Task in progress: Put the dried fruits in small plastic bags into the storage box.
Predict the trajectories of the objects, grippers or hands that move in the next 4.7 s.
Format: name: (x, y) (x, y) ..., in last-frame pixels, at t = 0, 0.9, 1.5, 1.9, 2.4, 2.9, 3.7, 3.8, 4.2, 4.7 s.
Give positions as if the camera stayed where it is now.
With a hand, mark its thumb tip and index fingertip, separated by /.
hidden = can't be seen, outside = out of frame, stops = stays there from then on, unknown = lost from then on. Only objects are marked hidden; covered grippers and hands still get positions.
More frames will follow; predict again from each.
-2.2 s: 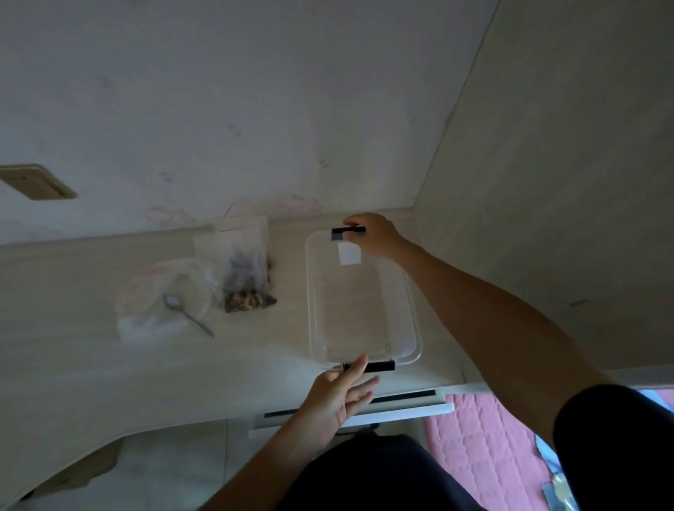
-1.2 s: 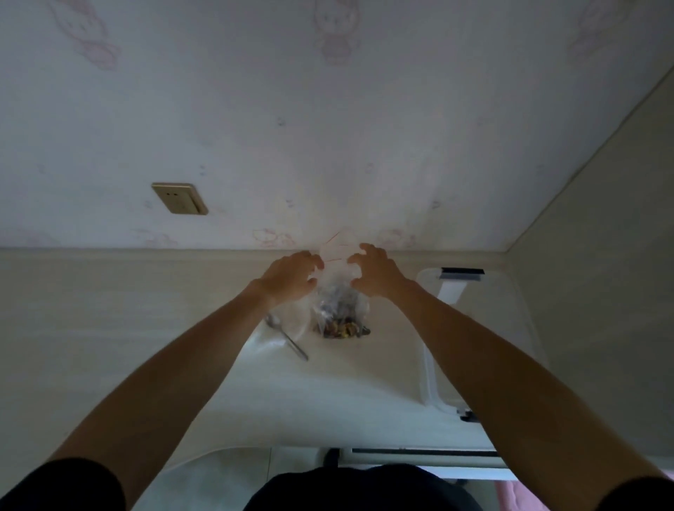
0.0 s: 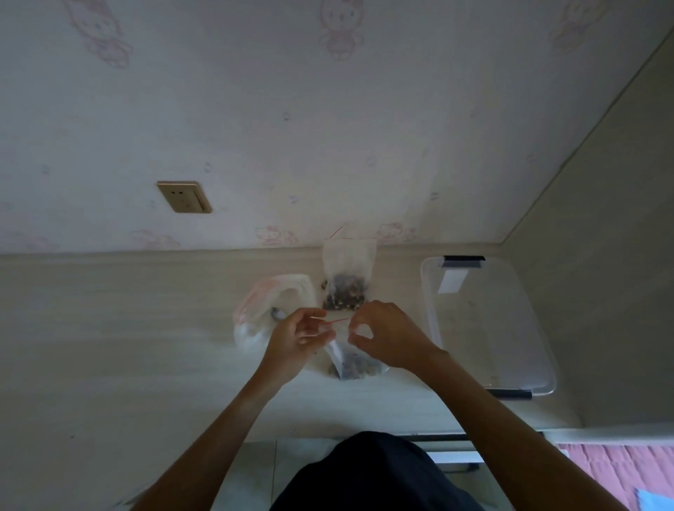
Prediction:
small zip bag of dried fruit: (347, 278) (347, 278) (347, 278) (347, 278) (347, 278) (347, 278) (352, 289) (351, 299) (346, 302) (344, 304)
left hand: (333, 337)/(325, 319) (339, 337)/(342, 333) (329, 332)/(333, 330) (318, 327)/(323, 328) (322, 330)/(326, 324) (323, 263)/(320, 260) (333, 280)/(334, 276) (335, 290)/(336, 287) stops
right hand: (349, 333)/(351, 328) (345, 329)/(346, 332) (362, 325)/(363, 327) (388, 323)/(391, 326) (391, 341)/(396, 336) (369, 254)/(383, 247) (378, 274)/(380, 274) (379, 283)/(380, 282) (349, 289)/(346, 275) (347, 286)/(351, 287)

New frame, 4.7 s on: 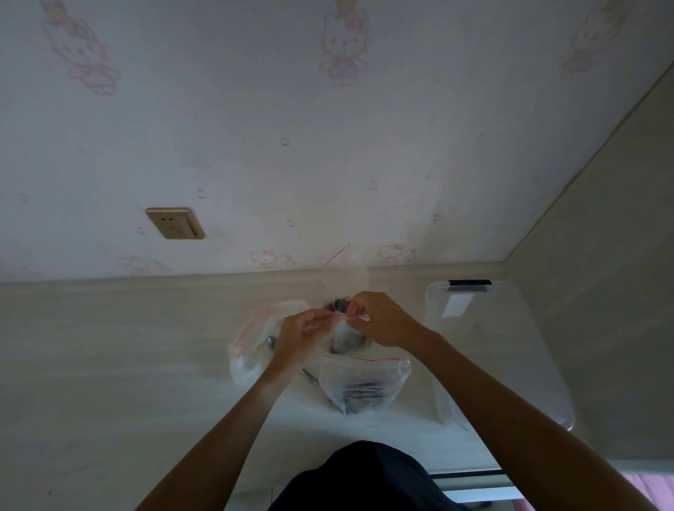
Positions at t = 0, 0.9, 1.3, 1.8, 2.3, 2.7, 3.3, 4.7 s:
small zip bag of dried fruit: (348, 335) (347, 335) (350, 333) (349, 334) (352, 331) (361, 340) stops
small zip bag of dried fruit: (343, 278) (343, 278) (343, 278) (343, 278) (343, 278) (343, 278) (343, 278) (369, 281)
left hand: (336, 321)/(337, 316) (339, 315)/(342, 317) (340, 313)/(344, 315) (345, 311)/(350, 312) (337, 309)/(337, 313) (335, 321)/(334, 324) (314, 285)/(325, 293) (352, 272)/(352, 269)
right hand: (350, 317)/(354, 317) (347, 311)/(350, 314) (352, 309)/(354, 311) (352, 308)/(354, 312) (383, 312)/(385, 314) (394, 320)/(405, 322) (380, 277)/(385, 287) (380, 269)/(385, 274)

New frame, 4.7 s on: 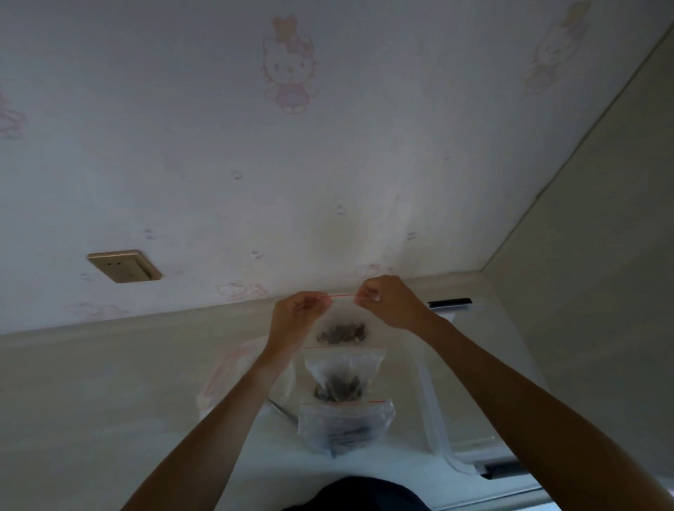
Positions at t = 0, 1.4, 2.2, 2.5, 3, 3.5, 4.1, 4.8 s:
small zip bag of dried fruit: (345, 427) (345, 427) (345, 427) (345, 427) (345, 427) (345, 427) (346, 430) (368, 396)
small zip bag of dried fruit: (343, 320) (340, 327) (341, 324) (344, 331) (346, 344) hidden hidden hidden
left hand: (327, 303)/(326, 300) (330, 304)/(333, 306) (309, 308)/(313, 311) (308, 318)/(310, 315) (335, 374)/(328, 311) (329, 352)/(326, 349) (342, 435)/(336, 405) (336, 352)/(339, 352)
right hand: (356, 299)/(362, 302) (339, 300)/(339, 302) (373, 302)/(384, 308) (372, 313)/(393, 325) (372, 332)/(366, 331) (363, 351)/(360, 344) (359, 427)/(367, 401) (409, 358)/(409, 351)

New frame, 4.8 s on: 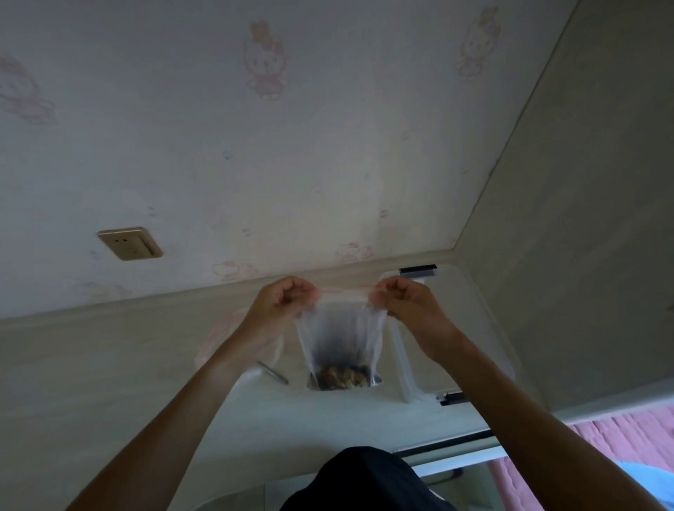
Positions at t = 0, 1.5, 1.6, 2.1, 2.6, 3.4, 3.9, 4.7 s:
clear plastic storage box with black latches: (448, 335) (448, 335) (448, 335) (440, 337) (453, 460) outside outside hidden
left hand: (312, 300)/(313, 298) (418, 301)/(409, 287) (414, 294)/(407, 280) (421, 273)/(404, 281) (417, 346)/(413, 358) outside outside unknown
right hand: (372, 300)/(373, 296) (480, 304)/(475, 291) (506, 317)/(504, 304) (464, 381)/(468, 384) outside outside unknown

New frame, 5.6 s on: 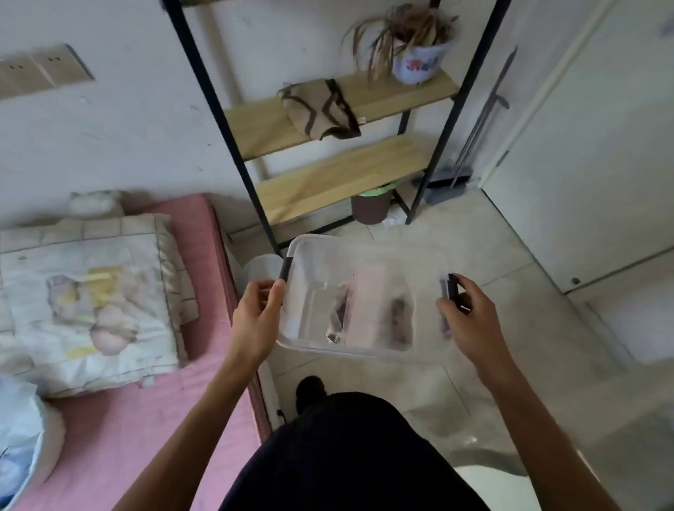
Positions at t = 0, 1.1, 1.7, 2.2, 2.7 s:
clear plastic storage box with black latches: (364, 299) (522, 168) (490, 55) outside outside
left hand: (278, 279)/(281, 287) (455, 139)/(453, 150) (436, 27)/(433, 42) outside outside
right hand: (442, 301)/(442, 278) (587, 166)/(595, 150) (553, 24)/(548, 24) outside outside

